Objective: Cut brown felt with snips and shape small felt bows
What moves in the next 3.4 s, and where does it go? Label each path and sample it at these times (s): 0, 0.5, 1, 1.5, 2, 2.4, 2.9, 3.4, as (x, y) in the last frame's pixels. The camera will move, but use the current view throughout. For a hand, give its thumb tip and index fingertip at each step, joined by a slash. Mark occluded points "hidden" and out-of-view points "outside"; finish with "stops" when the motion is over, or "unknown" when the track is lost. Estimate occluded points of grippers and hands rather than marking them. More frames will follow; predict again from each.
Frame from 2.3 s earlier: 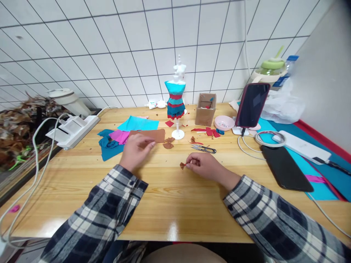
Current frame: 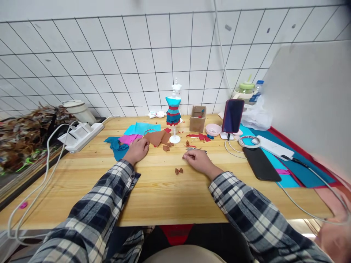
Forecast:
brown felt sheet: (156, 137) (154, 136) (157, 128) stops
thin white glue stick: hidden (140, 141) (135, 135) (168, 141) (163, 143) (160, 139) stops
left hand: (147, 145)/(149, 144) (144, 141)/(143, 140) (135, 136)/(129, 129) (166, 148)/(164, 138) (162, 147)/(161, 138) (159, 144)/(159, 136) stops
right hand: (184, 158)/(183, 160) (189, 152)/(187, 155) (187, 159)/(186, 159) (194, 142)/(193, 142) (196, 141)/(196, 142) (204, 106)/(206, 112) (183, 130)/(182, 131) (183, 135)/(181, 135)

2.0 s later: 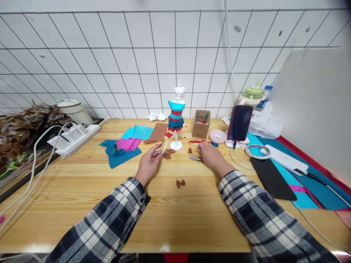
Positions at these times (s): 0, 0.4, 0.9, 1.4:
right hand: (200, 146)/(200, 148) (211, 109)/(212, 115) (186, 134)/(185, 134) (186, 138)/(183, 139)

